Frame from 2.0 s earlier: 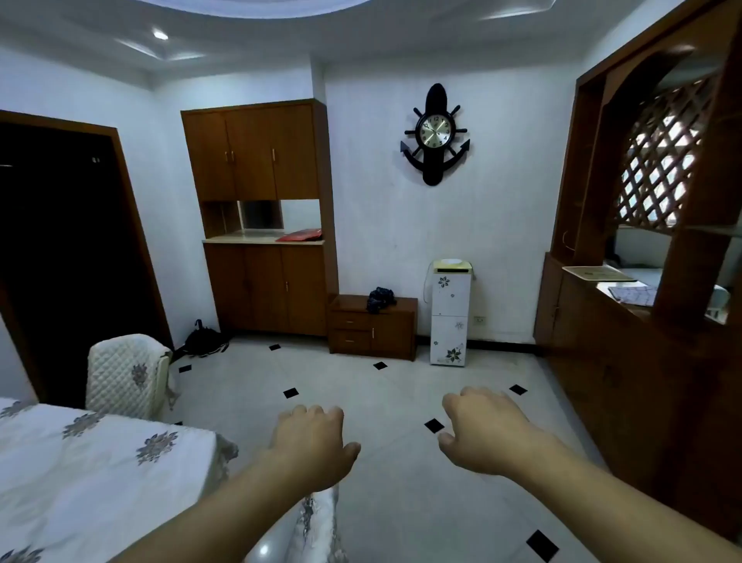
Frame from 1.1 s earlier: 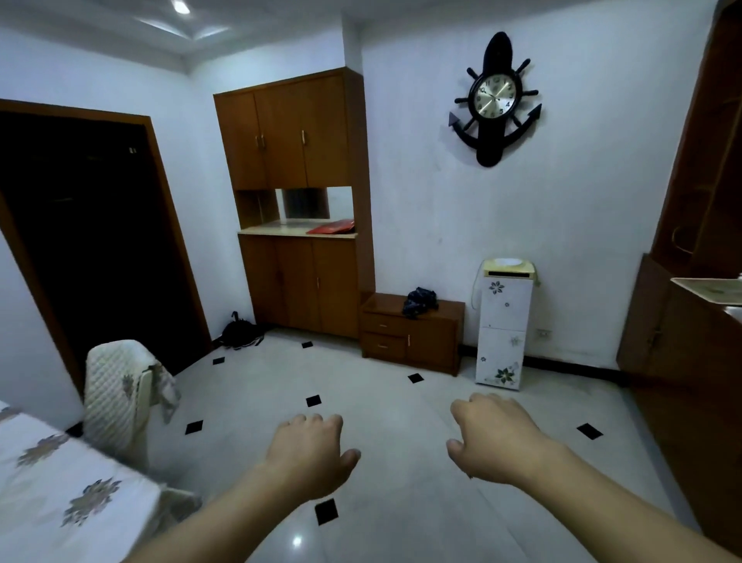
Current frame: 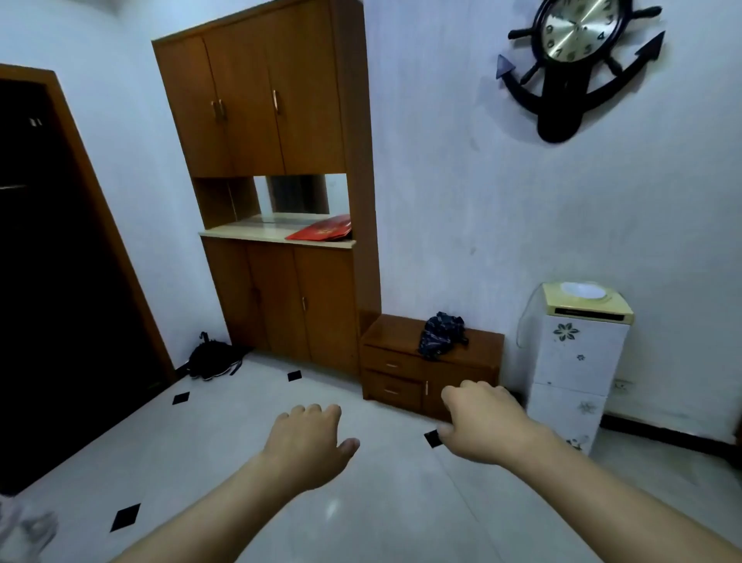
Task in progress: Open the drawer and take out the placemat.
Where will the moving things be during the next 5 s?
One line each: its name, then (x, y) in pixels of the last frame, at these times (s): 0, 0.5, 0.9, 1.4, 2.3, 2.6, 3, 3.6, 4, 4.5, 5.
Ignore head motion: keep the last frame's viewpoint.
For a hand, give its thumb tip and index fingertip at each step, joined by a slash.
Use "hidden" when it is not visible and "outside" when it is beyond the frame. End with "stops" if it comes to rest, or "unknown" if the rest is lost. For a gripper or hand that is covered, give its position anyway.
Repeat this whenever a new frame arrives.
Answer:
wooden drawer with white interior: (392, 363) (392, 363) (392, 363) (392, 363) (390, 356) (382, 368) (379, 345) stops
left hand: (361, 438)/(335, 420) (339, 320)/(328, 317) (364, 293)/(358, 292) (383, 325)/(380, 324) (381, 369)/(383, 367) (371, 384)/(371, 385) (372, 361)/(371, 358) (371, 370)/(365, 368) (370, 369)/(365, 369) (368, 357)/(363, 364) (366, 362)/(363, 364)
right hand: (438, 422)/(454, 417) (374, 317)/(383, 315) (385, 294)/(392, 292) (394, 325)/(398, 325) (384, 364)/(391, 368) (375, 380)/(382, 385) (388, 358)/(390, 361) (392, 374)/(404, 382) (393, 364)/(396, 372) (402, 346)/(399, 354) (389, 369)/(391, 373)

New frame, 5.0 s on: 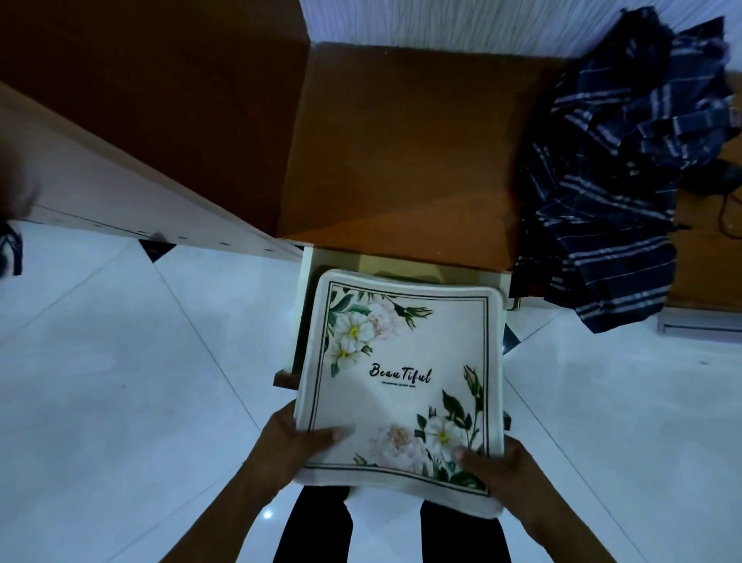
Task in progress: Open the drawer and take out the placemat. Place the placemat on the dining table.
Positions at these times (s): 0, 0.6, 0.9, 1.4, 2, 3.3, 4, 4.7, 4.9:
white placemat with corner flowers and script lettering: (401, 383) (366, 428) outside hidden hidden hidden hidden hidden hidden
left hand: (349, 441)/(336, 417) (289, 512)/(277, 497) outside unknown
right hand: (450, 454)/(455, 446) (447, 512)/(455, 482) outside unknown

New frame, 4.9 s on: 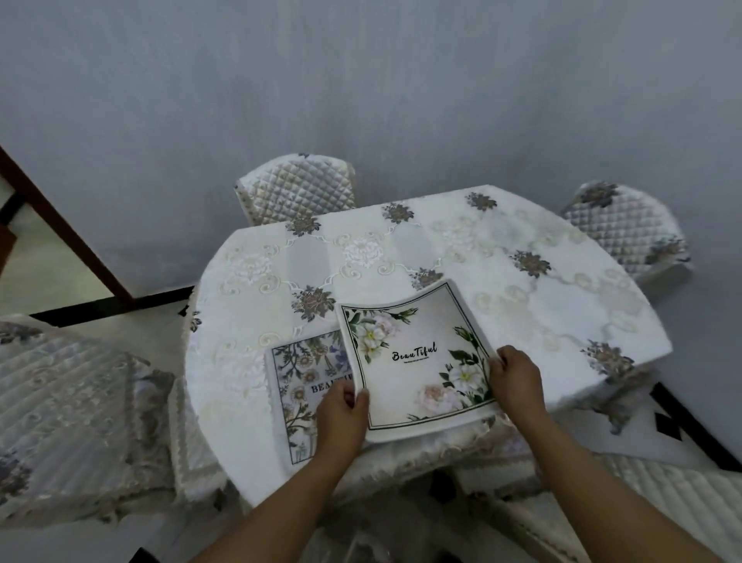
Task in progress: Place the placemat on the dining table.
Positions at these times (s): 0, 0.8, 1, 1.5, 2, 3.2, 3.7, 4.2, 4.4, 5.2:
white placemat with corner flowers and script lettering: (415, 359) (537, 327) (527, 336) (520, 341) stops
wildflower placemat with BEAUTIFUL lettering: (307, 389) (307, 389) (307, 389) (307, 389) (307, 389) (307, 389) (307, 389) (307, 389) (336, 397) (358, 399)
left hand: (363, 390)/(359, 399) (516, 351)/(512, 361) (508, 359)/(506, 367) (506, 373)/(493, 377) (540, 397)/(518, 376) (483, 307)/(466, 294) (518, 352)/(495, 334) (421, 380)/(401, 369) (312, 422)/(287, 419) (321, 415)/(319, 418)
right hand: (496, 360)/(503, 373) (607, 326)/(614, 337) (590, 334)/(596, 341) (582, 349)/(593, 347) (581, 378)/(576, 364) (521, 302)/(510, 286) (563, 341)/(552, 324) (503, 372)/(505, 373) (432, 390)/(434, 384) (424, 385)/(428, 390)

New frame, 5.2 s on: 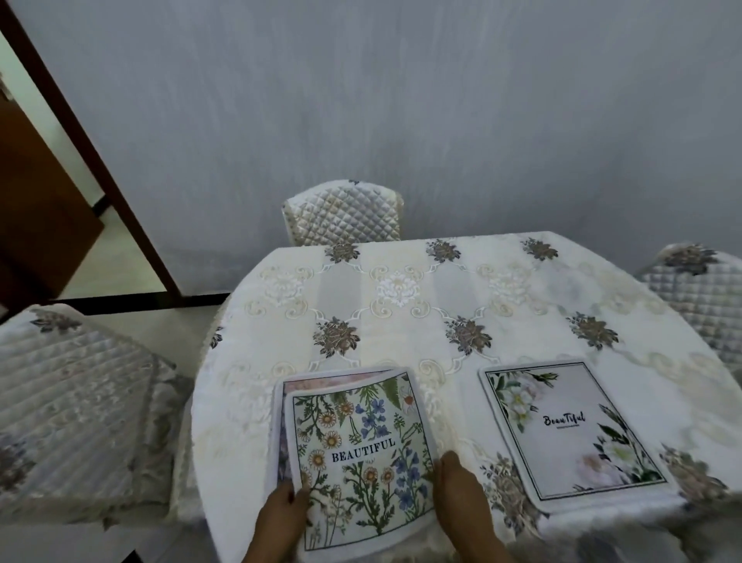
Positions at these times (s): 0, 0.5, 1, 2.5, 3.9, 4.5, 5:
wildflower placemat with BEAUTIFUL lettering: (362, 459) (512, 453) outside outside (646, 299) stops
left hand: (311, 478)/(309, 479) (447, 498)/(452, 522) (666, 501)/(662, 533) outside (689, 343)/(695, 344) (643, 310)/(631, 322) (637, 318)/(623, 328)
right hand: (437, 466)/(441, 474) (635, 455)/(627, 464) outside outside (631, 274)/(634, 273) (648, 301)/(623, 293) (613, 289)/(589, 290)

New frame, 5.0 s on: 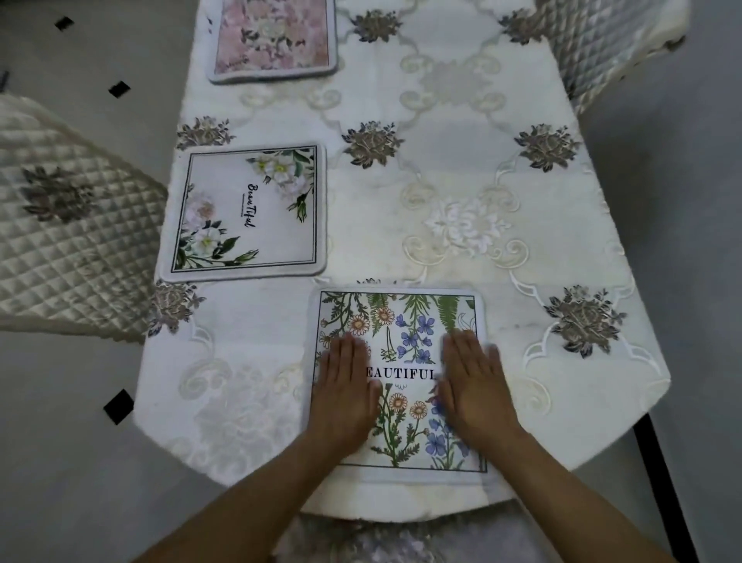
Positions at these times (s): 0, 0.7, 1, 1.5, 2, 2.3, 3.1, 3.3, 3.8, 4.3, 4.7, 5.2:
left hand: (375, 380)/(356, 340) (336, 330)/(321, 299) (327, 427)/(314, 391) (247, 401)/(239, 389) outside outside outside outside outside outside outside outside
right hand: (443, 373)/(449, 336) (454, 329)/(469, 294) (461, 453)/(478, 414) (387, 395)/(400, 386) outside outside outside outside outside outside outside outside

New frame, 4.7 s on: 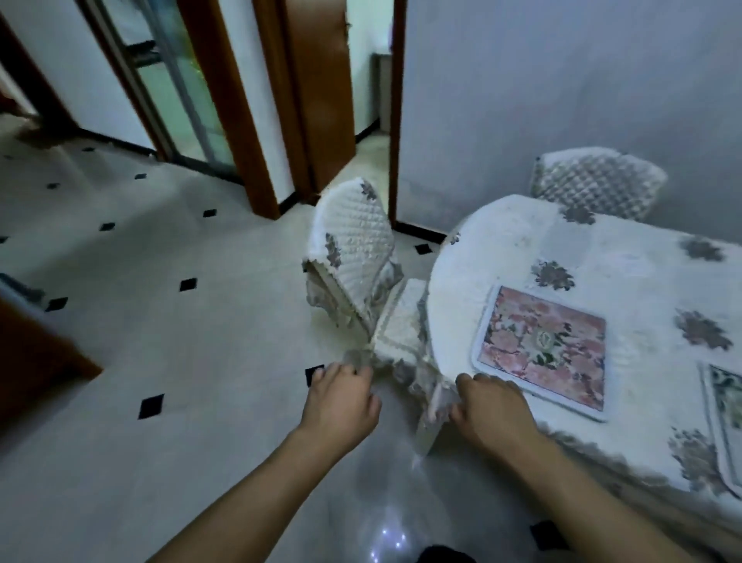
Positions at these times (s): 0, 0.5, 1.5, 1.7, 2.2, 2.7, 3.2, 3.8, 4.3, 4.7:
pink floral placemat: (544, 346) (544, 346) (538, 326) (511, 298) (454, 241) (456, 218) (433, 179) (478, 218) (511, 242) (513, 236)
left hand: (376, 389)/(365, 383) (516, 325)/(506, 320) (493, 299)/(492, 299) (468, 266)/(466, 268) (430, 202)/(425, 202) (445, 181)/(441, 183) (437, 148)/(434, 149) (485, 190)/(483, 191) (516, 220)/(513, 220) (495, 234)/(511, 238)
right hand: (455, 404)/(463, 391) (583, 349)/(595, 355) (602, 346)/(601, 351) (565, 320)/(562, 327) (482, 265)/(476, 270) (473, 244)/(463, 249) (428, 206)/(419, 210) (473, 246)/(466, 252) (502, 269)/(495, 275) (493, 233)/(510, 239)

